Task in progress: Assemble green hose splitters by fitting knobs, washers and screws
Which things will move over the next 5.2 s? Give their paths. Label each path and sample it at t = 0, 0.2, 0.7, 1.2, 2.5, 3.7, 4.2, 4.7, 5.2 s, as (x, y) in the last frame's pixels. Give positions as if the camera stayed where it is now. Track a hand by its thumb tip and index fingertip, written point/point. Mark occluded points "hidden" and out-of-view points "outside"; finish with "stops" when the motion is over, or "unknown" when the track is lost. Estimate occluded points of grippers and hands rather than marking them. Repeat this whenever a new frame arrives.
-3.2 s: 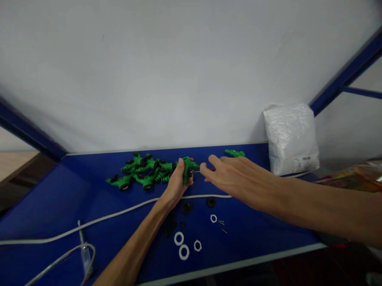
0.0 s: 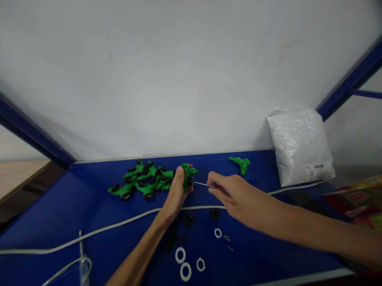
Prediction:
green Y-shaped hose splitter: (189, 174) (188, 173) (184, 172) (187, 172) (166, 165) (186, 171) (190, 175) stops
red-handled screwdriver: (212, 187) (209, 182) (206, 183) (203, 183) (169, 217) (216, 169) (222, 177) (215, 185) (216, 184)
left hand: (181, 166)/(191, 168) (180, 165)/(192, 168) (179, 162)/(192, 167) (180, 164)/(191, 166) (156, 157)/(168, 157) (185, 167)/(194, 164) (188, 166)/(197, 186) (187, 168)/(194, 184) (191, 172)/(196, 171)
right hand: (215, 188)/(208, 192) (211, 183)/(209, 192) (206, 189)/(197, 192) (206, 181)/(203, 190) (178, 216)/(169, 216) (203, 169)/(198, 168) (203, 174)/(197, 169) (201, 177)/(193, 169) (203, 177)/(196, 173)

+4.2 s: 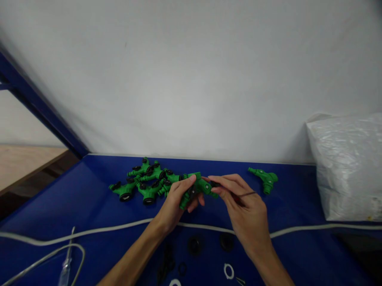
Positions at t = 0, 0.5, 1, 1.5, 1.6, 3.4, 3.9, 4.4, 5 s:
green Y-shaped hose splitter: (197, 186) (192, 186) (195, 185) (195, 187) (192, 186) (194, 187) (203, 191) (205, 193) (205, 195)
red-handled screwdriver: (242, 196) (230, 206) (232, 204) (235, 206) (236, 212) hidden (277, 233) (255, 209) (247, 206)
small black valve knob: (214, 185) (205, 185) (206, 187) (208, 188) hidden (201, 185) (214, 195) (218, 200) (217, 203)
small metal screw: (241, 283) hidden hidden hidden hidden hidden (235, 225) (223, 205) (219, 204)
left hand: (196, 175)/(205, 201) (195, 176)/(201, 198) (199, 182)/(206, 181) (206, 192)/(208, 180) (210, 194)/(208, 180) (198, 182)/(204, 178) (214, 193)/(210, 181) (217, 196)/(216, 185) (220, 201)/(216, 186)
right hand: (215, 188)/(208, 180) (211, 191)/(202, 179) (214, 190)/(205, 185) (214, 191)/(207, 186) (214, 194)/(204, 188) unknown

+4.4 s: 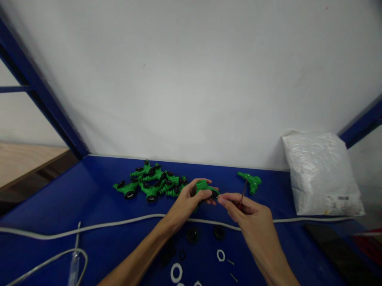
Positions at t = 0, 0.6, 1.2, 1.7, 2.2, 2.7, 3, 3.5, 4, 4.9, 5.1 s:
green Y-shaped hose splitter: (204, 189) (203, 190) (204, 192) (204, 192) (203, 190) (202, 190) (202, 190) (198, 185) (198, 185) (189, 180) (187, 180)
red-handled screwdriver: (242, 199) (236, 198) (231, 197) (231, 195) (232, 195) (231, 195) (230, 195) (238, 206) (234, 210) (211, 184) (209, 182)
small black valve knob: (214, 195) (213, 197) (216, 197) (216, 197) (216, 196) (215, 195) (214, 195) (207, 186) (206, 187) (198, 180) (196, 179)
small metal screw: (218, 198) (215, 197) hidden hidden hidden hidden (214, 195) (208, 187) (208, 188) hidden hidden
left hand: (213, 191)/(212, 183) (216, 194)/(212, 184) (217, 197)/(215, 185) (217, 196)/(215, 186) (216, 194)/(213, 185) (217, 194)/(212, 186) (212, 191)/(210, 184) (206, 183)/(203, 178) (207, 184)/(205, 180) (197, 178)/(198, 176) (196, 178)/(196, 176)
right hand: (220, 199)/(219, 200) (216, 199)/(217, 200) (215, 199)/(215, 197) (214, 198)/(217, 200) (214, 198)/(214, 197) (214, 196)/(214, 197) (212, 198)/(210, 188) (236, 210)/(227, 200) (237, 208)/(221, 202) (236, 203)/(214, 186) (233, 196)/(213, 187)

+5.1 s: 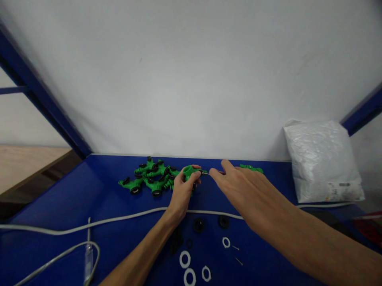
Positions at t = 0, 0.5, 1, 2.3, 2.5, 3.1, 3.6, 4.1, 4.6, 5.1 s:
red-handled screwdriver: (213, 174) (211, 172) (210, 173) (213, 172) (215, 169) (214, 171) (211, 173) (206, 172) (205, 169) (209, 170)
left hand: (200, 172)/(200, 169) (199, 172)/(198, 169) (199, 171)/(198, 169) (198, 171)/(198, 169) (198, 171)/(198, 169) (196, 170)/(196, 168) (197, 171)/(196, 168) (196, 171)/(196, 169) (192, 164)/(196, 166) (190, 164)/(193, 164)
right hand: (237, 186)/(216, 178) (231, 178)/(217, 176) (228, 177)/(216, 176) (230, 173)/(221, 175) (232, 172)/(225, 176) (233, 177)/(218, 174) (232, 178)/(218, 177) (226, 173)/(213, 174) (216, 169)/(209, 172) (226, 171)/(217, 175)

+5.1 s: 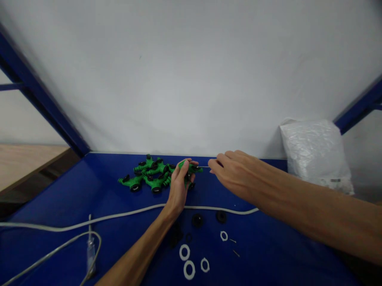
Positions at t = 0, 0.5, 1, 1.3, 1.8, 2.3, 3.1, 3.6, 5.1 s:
left hand: (189, 161)/(192, 161) (190, 162)/(193, 161) (190, 162)/(193, 163) (189, 162)/(192, 162) (188, 162)/(191, 162) (188, 163)/(192, 162) (192, 163)/(197, 165) (185, 158)/(194, 163) (180, 158)/(190, 164)
right hand: (224, 168)/(215, 171) (221, 169)/(214, 172) (219, 167)/(212, 168) (222, 176)/(204, 167) (223, 172)/(213, 173) (217, 167)/(212, 169) (216, 168)/(206, 165) (218, 167)/(212, 172) (212, 172)/(215, 172)

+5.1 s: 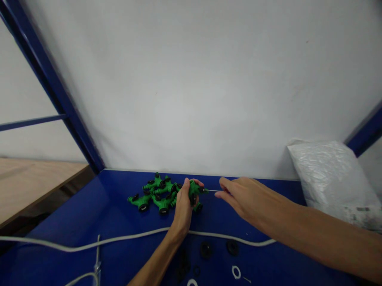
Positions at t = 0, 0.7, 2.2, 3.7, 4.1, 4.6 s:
right hand: (221, 194)/(224, 195) (231, 200)/(213, 187) (230, 195)/(219, 195) (221, 192)/(218, 201) (230, 202)/(218, 202) (223, 200)/(216, 198)

